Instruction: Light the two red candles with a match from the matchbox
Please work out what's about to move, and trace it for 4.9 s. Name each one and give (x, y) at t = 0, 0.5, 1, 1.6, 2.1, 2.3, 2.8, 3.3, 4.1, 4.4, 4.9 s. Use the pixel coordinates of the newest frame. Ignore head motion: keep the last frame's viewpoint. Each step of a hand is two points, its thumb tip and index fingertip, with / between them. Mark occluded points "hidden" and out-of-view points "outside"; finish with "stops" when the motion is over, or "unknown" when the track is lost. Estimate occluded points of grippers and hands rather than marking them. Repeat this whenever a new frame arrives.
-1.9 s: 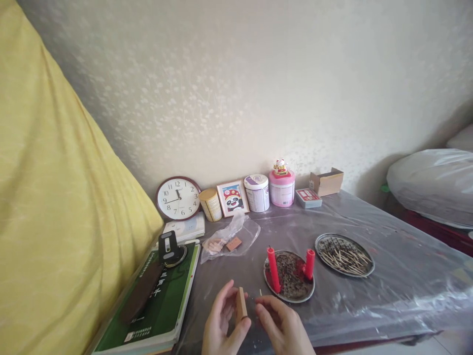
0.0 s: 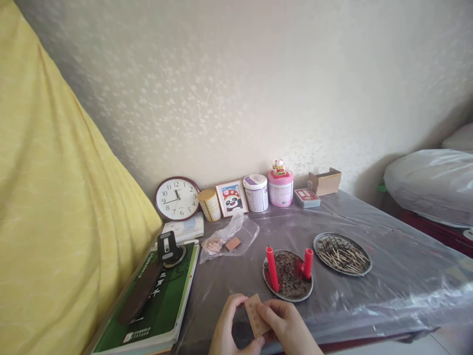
brown cardboard matchbox: (256, 316) (255, 313) (237, 299) (238, 299) (243, 302) (242, 303) (242, 305) (243, 306) (245, 308) (245, 308) (219, 295)
wooden match: hidden hidden (261, 294) (266, 299) (271, 299) (271, 299) (272, 292) (267, 296) (262, 306) (258, 313) (262, 296)
left hand: (252, 338)/(247, 301) (254, 333)/(249, 301) (232, 306)/(239, 292) (226, 303)/(238, 296) (232, 310)/(245, 300) (232, 311)/(246, 300) (231, 312)/(245, 300) (232, 316)/(246, 301) (235, 320)/(249, 302) (237, 320)/(249, 304) (212, 309)/(223, 292)
right hand: (256, 303)/(253, 317) (257, 299)/(257, 320) (258, 302)/(256, 305) (267, 302)/(263, 304) (272, 302)/(269, 301) (273, 302)/(267, 301) (274, 296)/(271, 294) (274, 300)/(271, 297) (272, 314)/(267, 312) (268, 318)/(263, 320) (267, 295)/(264, 300)

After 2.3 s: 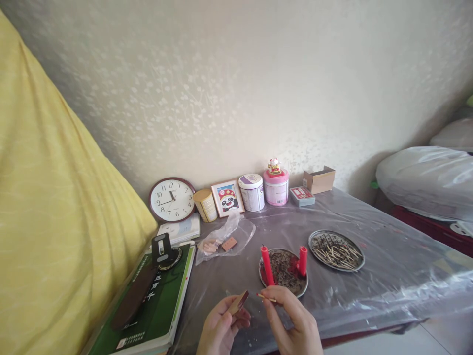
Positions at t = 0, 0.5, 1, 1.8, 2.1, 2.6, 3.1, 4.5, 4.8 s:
brown cardboard matchbox: (238, 303) (238, 305) (238, 306) (240, 308) (241, 308) (214, 296) (196, 285) stops
wooden match: (266, 298) (267, 291) (262, 295) (257, 305) (253, 312) (257, 295) (261, 288) stops
left hand: (228, 311)/(242, 299) (226, 313)/(241, 299) (227, 316)/(242, 301) (231, 320)/(245, 302) (232, 320)/(244, 303) (206, 310)/(218, 293) (189, 290)/(197, 285) (193, 290)/(201, 284) (193, 291)/(201, 285)
right hand: (268, 300)/(262, 300) (268, 295)/(266, 292) (269, 299)/(267, 295) (267, 313)/(262, 311) (263, 317)/(257, 319) (263, 293)/(260, 299) (271, 284)/(268, 297) (270, 285)/(267, 292) (270, 286)/(266, 289)

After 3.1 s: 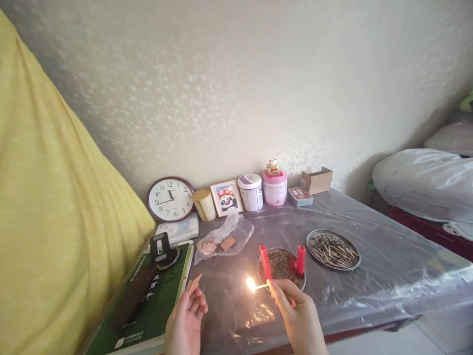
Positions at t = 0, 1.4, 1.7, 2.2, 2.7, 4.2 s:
wooden match: (260, 287) (260, 288) (260, 288) (259, 287) (259, 290) (273, 246)
left hand: (188, 289)/(196, 284) (192, 289)/(199, 283) (192, 290)/(200, 284) (194, 290)/(201, 285) (197, 290)/(204, 285) (199, 287)/(204, 288)
right hand: (270, 283)/(266, 296) (269, 283)/(265, 291) (269, 284)/(264, 288) (268, 284)/(263, 287) (267, 291)/(263, 292) (283, 248)/(281, 249)

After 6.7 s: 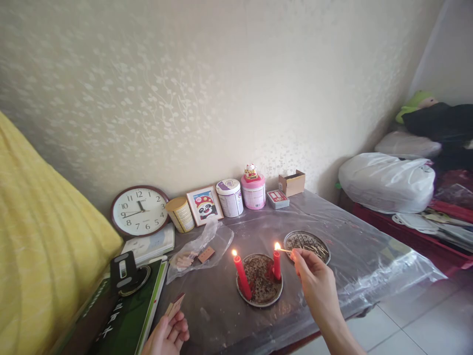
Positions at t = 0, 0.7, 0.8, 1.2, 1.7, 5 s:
left hand: (168, 313)/(176, 312) (167, 312)/(176, 311) (168, 312)/(176, 312) (168, 311)/(176, 311) (168, 312)/(175, 312) (180, 319)/(187, 314)
right hand: (294, 251)/(291, 256) (292, 251)/(289, 256) (292, 251)/(289, 256) (291, 251)/(289, 258) (291, 251)/(289, 258) (308, 253)/(306, 260)

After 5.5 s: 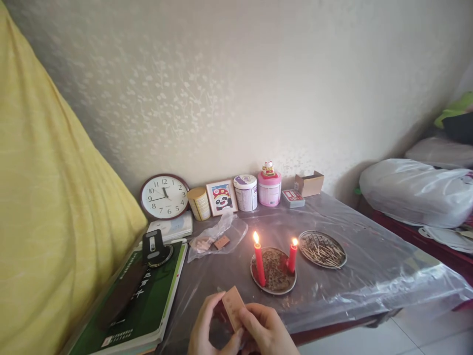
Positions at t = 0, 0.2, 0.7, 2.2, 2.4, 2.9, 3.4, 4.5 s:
brown cardboard matchbox: (234, 308) (237, 300) (230, 298) (240, 306) (239, 307) (240, 301) (238, 309) (241, 321)
left hand: (240, 321)/(226, 295) (239, 313)/(230, 289) (230, 304)/(222, 288) (229, 299)/(231, 315) (229, 299)/(230, 316) (226, 298)/(229, 297) (242, 319)/(238, 301) (254, 335)/(250, 316)
right hand: (236, 305)/(231, 325) (241, 305)/(234, 308) (242, 304)/(243, 288) (249, 323)/(241, 296) (249, 324)/(241, 297) (251, 317)/(245, 296) (250, 313)/(241, 306) (249, 326)/(241, 332)

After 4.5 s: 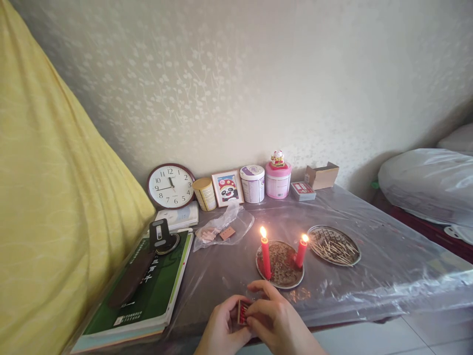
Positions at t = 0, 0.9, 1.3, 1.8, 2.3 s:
wooden match: hidden hidden (269, 289) (266, 295) (255, 288)
left hand: (260, 330)/(256, 309) (262, 336)/(257, 317) (247, 316)/(244, 298) (243, 306)/(243, 297) (238, 297)/(254, 301)
right hand: (255, 320)/(246, 325) (251, 310)/(249, 319) (269, 274)/(267, 289) (264, 277)/(263, 297) (257, 286)/(257, 293)

